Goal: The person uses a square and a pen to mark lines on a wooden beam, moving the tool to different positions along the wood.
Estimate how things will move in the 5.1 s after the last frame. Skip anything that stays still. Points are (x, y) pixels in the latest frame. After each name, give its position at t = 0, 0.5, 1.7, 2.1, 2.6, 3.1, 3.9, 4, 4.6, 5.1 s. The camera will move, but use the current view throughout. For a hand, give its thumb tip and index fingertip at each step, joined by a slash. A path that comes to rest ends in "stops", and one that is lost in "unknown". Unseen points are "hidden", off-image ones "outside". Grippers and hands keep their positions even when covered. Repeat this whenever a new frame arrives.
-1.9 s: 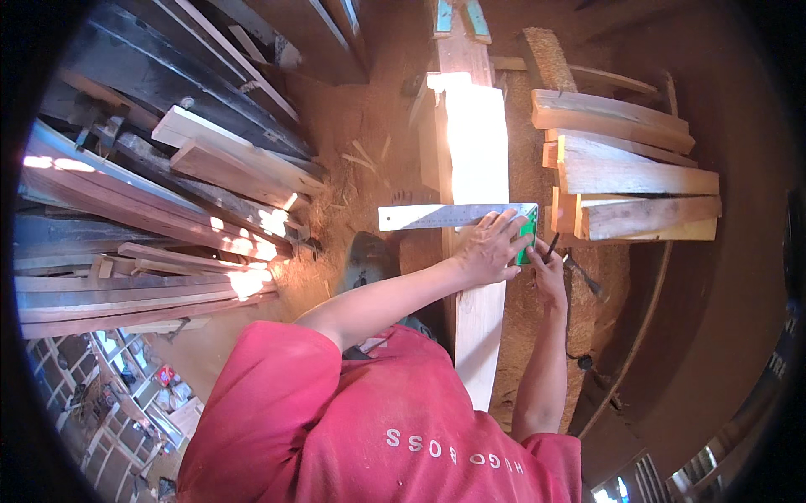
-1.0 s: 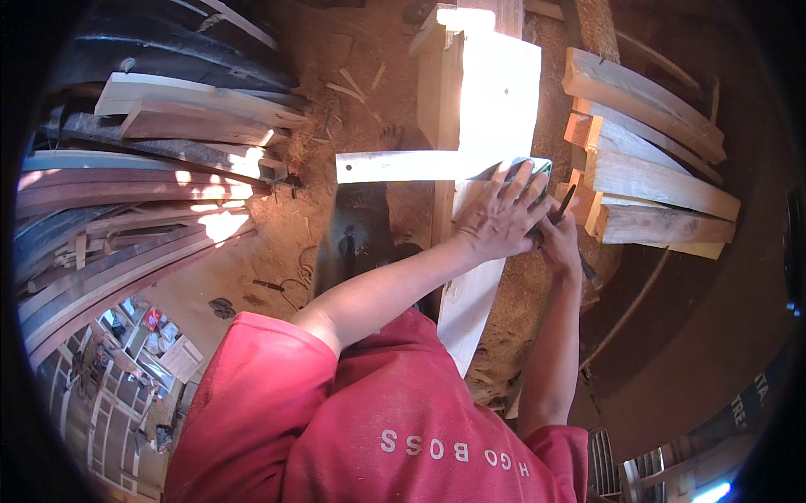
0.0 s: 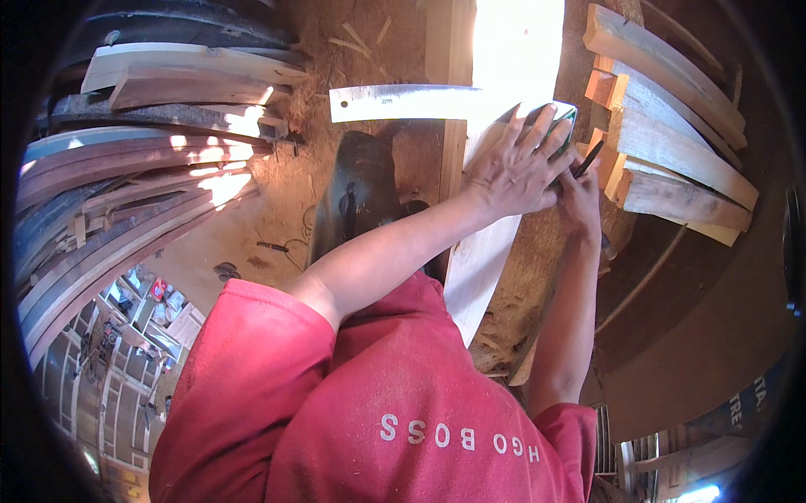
metal try square with green handle: (463, 104) (464, 102) (459, 104) (462, 104) (463, 95) (462, 96) (460, 95) (461, 96) (463, 98) (470, 44)
black pen: (587, 161) (589, 160) (565, 94) (589, 84) (590, 90) (578, 88) (555, 87) (580, 95) (587, 94) (636, 78)
left hand: (556, 193)/(568, 151) (558, 194)/(569, 151) (559, 189)/(571, 139) (558, 187)/(571, 142) (561, 180)/(572, 135) (563, 181)/(572, 134) (568, 183)/(570, 129) (564, 182)/(570, 133) (559, 180)/(571, 136) (567, 137)/(581, 96)
right hand: (557, 157)/(549, 144) (556, 160)/(549, 148) (544, 93)/(551, 85) (570, 76)/(569, 73) (578, 78)/(572, 78) (564, 75)/(558, 75) (540, 82)/(545, 84) (557, 82)/(561, 85) (568, 85)/(568, 83) (620, 64)/(621, 61)

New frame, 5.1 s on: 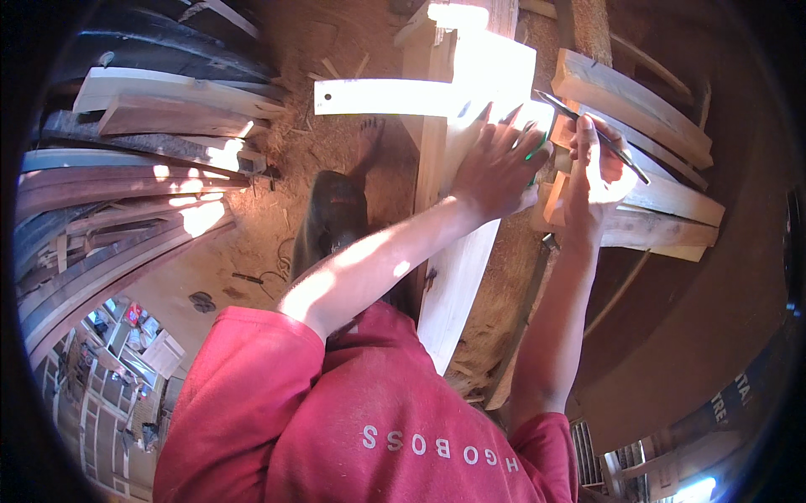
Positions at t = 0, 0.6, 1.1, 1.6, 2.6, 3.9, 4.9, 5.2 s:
metal try square with green handle: (443, 99) (443, 90) (442, 90) (442, 92) (438, 90) (420, 85) (421, 368) (357, 381)
black pen: (596, 133) (593, 105) (587, 101) (579, 94) (542, 78) (431, 41) (445, 392) (353, 403)
left hand: (530, 185)/(544, 147) (545, 175)/(548, 137) (547, 177)/(549, 135) (544, 173)/(549, 135) (551, 173)/(551, 123) (539, 186)/(536, 149) (417, 350)/(416, 333) (384, 372)/(396, 363)
right hand: (581, 122)/(582, 117) (580, 95)/(581, 96) (571, 92)/(574, 90) (560, 87)/(565, 84) (519, 76)/(524, 72) (431, 54)/(439, 48) (439, 403)/(425, 379) (352, 402)/(345, 393)

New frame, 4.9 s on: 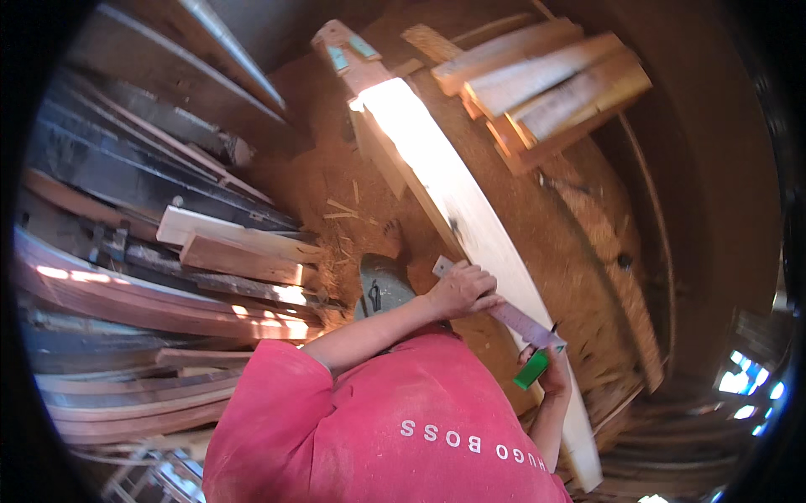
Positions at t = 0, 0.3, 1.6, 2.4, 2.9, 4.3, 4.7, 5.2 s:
metal try square with green handle: (514, 318) (492, 419) (512, 438) (522, 429) (543, 432) (562, 429) (565, 428) (496, 443)
black pen: (554, 329) (501, 447) (509, 440) (517, 436) (540, 435) (559, 432) (562, 430) (493, 445)
long pale wooden beam: (501, 267) (501, 267) (551, 390) (559, 330) (566, 357) (546, 374) (558, 370) (572, 347)
left hand: (496, 300)/(485, 288) (498, 366)/(504, 351) (569, 383)/(563, 363) (580, 355)/(569, 340) (581, 375)/(569, 358) (552, 393)/(568, 369) (551, 374)/(586, 366) (559, 368)/(591, 366)
right hand: (555, 341)/(530, 335) (499, 445)/(487, 440) (526, 448)/(520, 441) (535, 430)/(529, 427) (559, 433)/(551, 421) (570, 421)/(564, 421) (573, 424)/(565, 421) (508, 440)/(502, 433)

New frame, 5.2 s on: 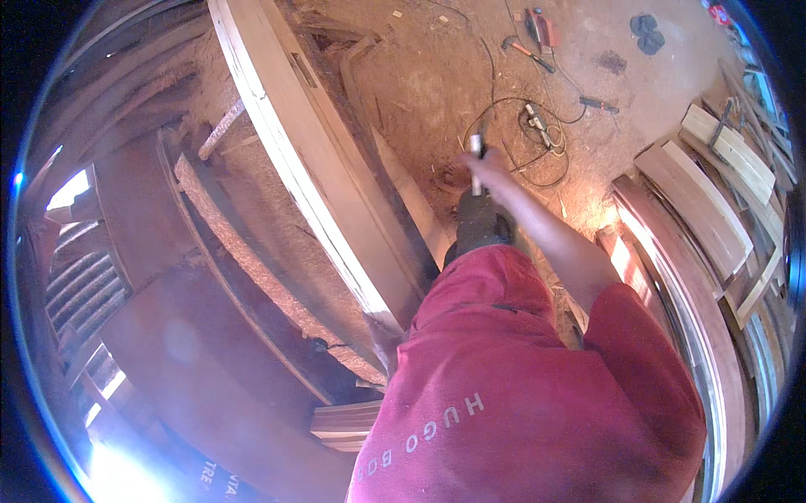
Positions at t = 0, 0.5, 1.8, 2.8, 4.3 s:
metal try square with green handle: (476, 148) (519, 152) (558, 185) outside (243, 2)
black pen: (482, 146) (524, 147) (565, 184) outside outside
long pale wooden beam: (346, 220) (347, 214) (366, 229) (333, 137) (259, 42)
left hand: (405, 321)/(356, 309) (406, 320)/(364, 288) (361, 283)/(370, 288) (335, 252)/(331, 259) outside
right hand: (458, 158)/(465, 164) (502, 158)/(505, 164) (547, 194)/(553, 198) outside outside

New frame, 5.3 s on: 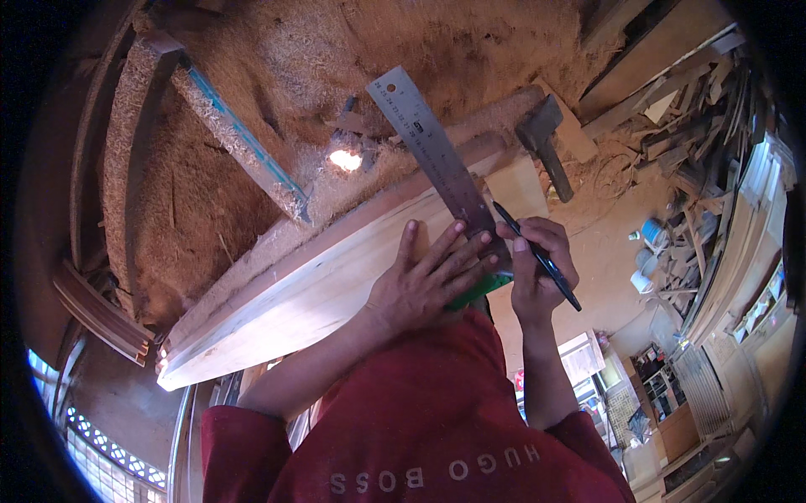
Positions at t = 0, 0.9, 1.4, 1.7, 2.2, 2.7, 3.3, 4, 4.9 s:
metal try square with green handle: (451, 176) (450, 175) (453, 172) (452, 171) (451, 168) (450, 174) (419, 195) hidden (345, 251)
black pen: (538, 255) (537, 253) (539, 248) (539, 247) (534, 244) (539, 278) (558, 304) (486, 301) (421, 316)
right hand: (517, 241)/(522, 230) (512, 237)/(521, 226) (513, 231)/(522, 220) (513, 230)/(520, 219) (507, 229)/(514, 217) (519, 260)/(524, 253) (542, 286)/(541, 280) (459, 277)/(464, 271) (393, 299)/(397, 292)

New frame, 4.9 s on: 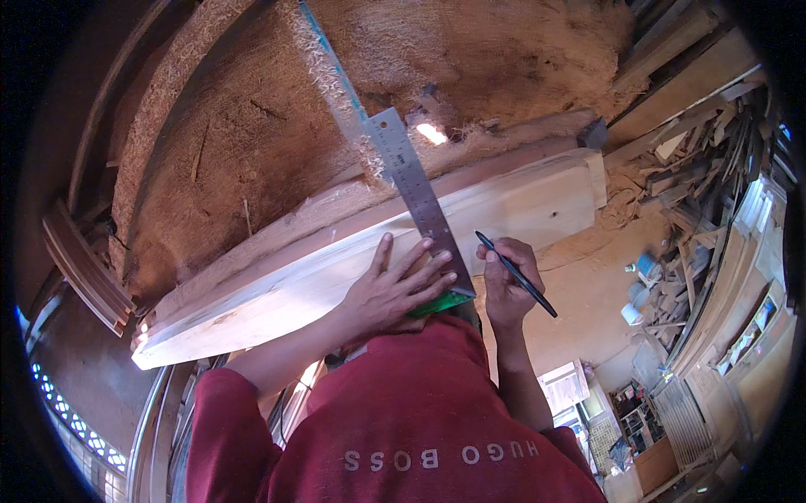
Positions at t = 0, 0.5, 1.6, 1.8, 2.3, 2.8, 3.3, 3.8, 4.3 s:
metal try square with green handle: (428, 214) (430, 203) (431, 204) (431, 203) (431, 202) (432, 202) (432, 203) (433, 202) (437, 199)
black pen: (516, 273) (495, 268) (494, 266) (493, 266) (493, 266) (491, 266) (494, 277) (508, 201) (508, 263)
right hand: (488, 256)/(496, 248) (468, 250)/(475, 241) (468, 245)/(473, 237) (467, 245)/(474, 237) (467, 246)/(473, 236) (465, 244)/(471, 236) (469, 257)/(475, 248) (465, 189)/(467, 179) (484, 240)/(485, 234)

